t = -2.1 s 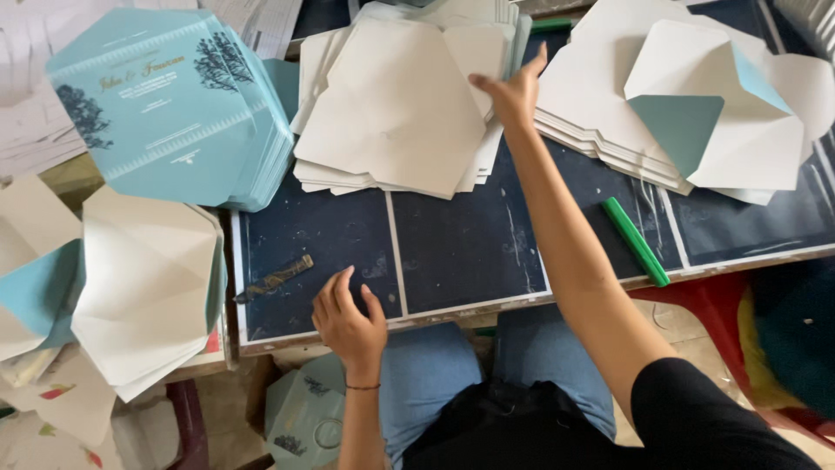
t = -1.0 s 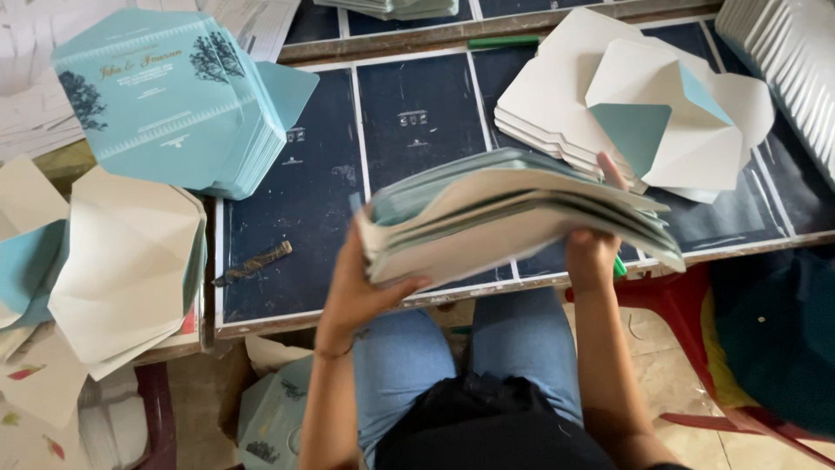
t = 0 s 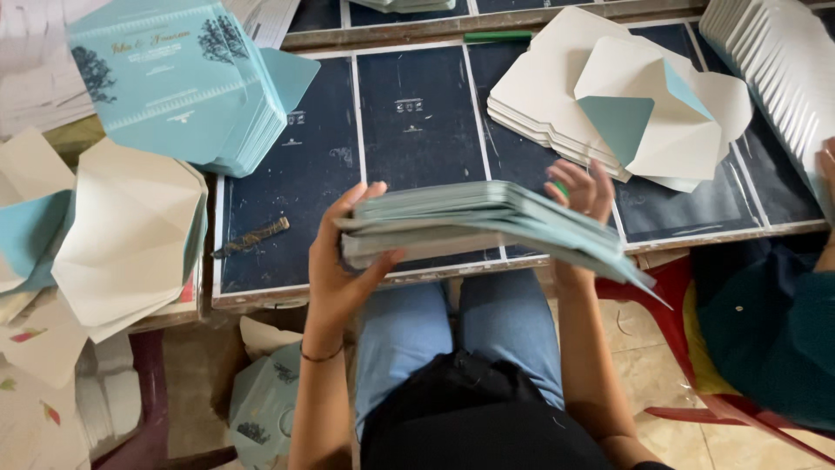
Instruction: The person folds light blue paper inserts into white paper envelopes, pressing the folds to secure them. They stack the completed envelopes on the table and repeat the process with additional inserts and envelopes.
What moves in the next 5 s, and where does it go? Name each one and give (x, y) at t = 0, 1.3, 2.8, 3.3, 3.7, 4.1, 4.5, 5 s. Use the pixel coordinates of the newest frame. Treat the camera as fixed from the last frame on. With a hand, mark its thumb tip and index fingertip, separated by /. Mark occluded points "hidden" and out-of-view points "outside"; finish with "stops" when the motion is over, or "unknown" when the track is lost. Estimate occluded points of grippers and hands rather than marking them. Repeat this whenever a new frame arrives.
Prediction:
stack of white and blue envelope blanks: (483, 225) (481, 174) (457, 183) (431, 229) (427, 226) (429, 225) (424, 216) (423, 211)
left hand: (409, 258)/(362, 187) (421, 212)/(386, 162) (372, 217)/(340, 196) (391, 312)/(369, 300) (452, 260)/(456, 234) (447, 266)/(452, 243) (449, 263)/(452, 240) (448, 266)/(442, 219)
right hand: (568, 215)/(598, 170) (554, 237)/(553, 210) (519, 229)/(539, 204) (469, 195)/(479, 183) (465, 200)/(475, 160) (500, 209)/(512, 186) (486, 201)/(497, 181) (428, 248)/(439, 201)

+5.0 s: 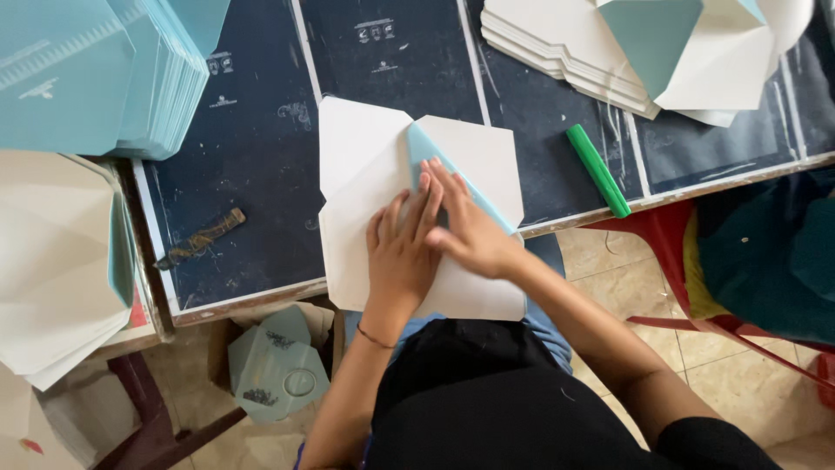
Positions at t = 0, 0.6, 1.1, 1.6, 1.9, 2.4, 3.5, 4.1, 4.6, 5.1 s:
stack of white and blue envelope blanks: (420, 215) (479, 165) (479, 165) (479, 165) (479, 165) (479, 165) (421, 212) (361, 119) stops
few white and blue envelope blanks: (420, 213) (410, 228) (412, 230) (412, 232) (430, 220) hidden (384, 34) stops
few white and blue envelope blanks: hidden hidden hidden hidden hidden hidden (421, 210) (409, 227) (410, 231) (414, 234)
left hand: (447, 246)/(435, 194) (437, 237)/(452, 216) (447, 265)/(432, 228) (438, 216)/(446, 207) (489, 183)/(507, 160) (443, 229)/(444, 204) (441, 257)/(412, 207) (449, 222)/(460, 211) (451, 268)/(445, 225) (449, 263)/(444, 232)
right hand: (425, 241)/(430, 172) (496, 177)/(515, 139) (437, 210)/(455, 184) (482, 205)/(498, 187) (511, 206)/(520, 186) unknown

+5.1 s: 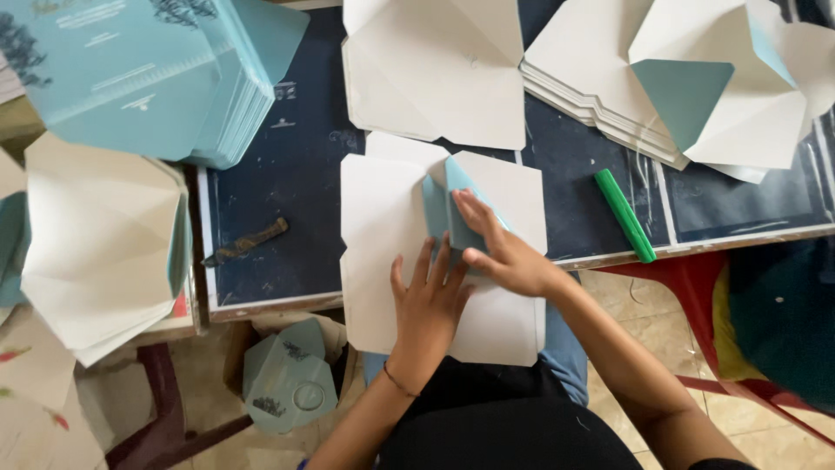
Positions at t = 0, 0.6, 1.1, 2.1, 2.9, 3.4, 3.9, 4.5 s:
stack of white and blue envelope blanks: (509, 196) (509, 196) (509, 196) (453, 243) (405, 153) stops
few white and blue envelope blanks: (441, 258) (456, 246) (432, 62) stops
few white and blue envelope blanks: hidden hidden hidden (454, 240) (439, 257) (443, 256) (440, 256) (471, 152)
left hand: (472, 290)/(471, 259) (503, 211)/(538, 192) (445, 248)/(442, 220) (467, 274)/(444, 238) (467, 270)/(476, 246) (467, 296)/(464, 255) (461, 241)/(470, 235) (435, 267)/(427, 251)
right hand: (464, 255)/(465, 195) (541, 250)/(550, 227) (573, 29)/outside (440, 280)/(463, 230) (527, 210)/(543, 181) (447, 266)/(473, 216) (507, 239)/(527, 219) (579, 151)/(592, 114)

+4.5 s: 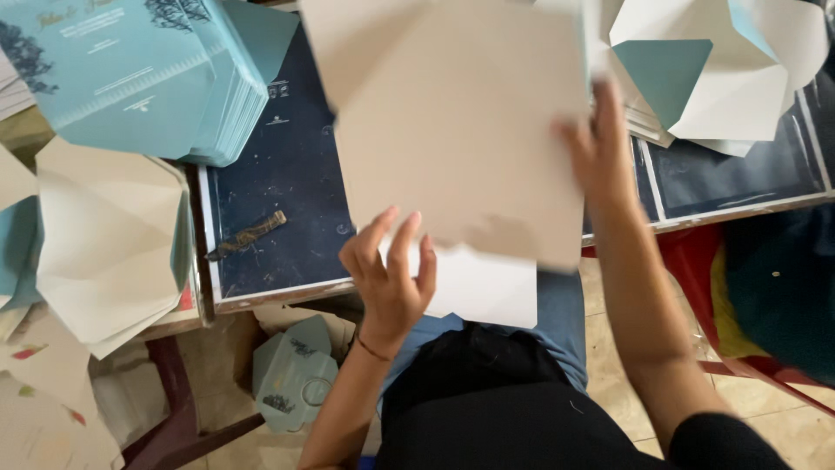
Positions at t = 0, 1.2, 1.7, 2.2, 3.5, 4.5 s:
stack of white and blue envelope blanks: (476, 287) (446, 235) (446, 235) (442, 231) (441, 241) (408, 25)
few white and blue envelope blanks: (457, 131) (429, 65) (429, 65) (429, 65) (429, 65) hidden
left hand: (426, 241)/(416, 224) (449, 260)/(450, 238) (449, 260)/(450, 237) (449, 257)/(449, 236) (447, 255)/(458, 213) (344, 227)/(330, 208)
right hand: (563, 127)/(574, 90) (511, 213)/(534, 182) (493, 166)/(494, 144) (529, 188)/(535, 172) (478, 269)/(489, 215) (460, 22)/(495, 9)

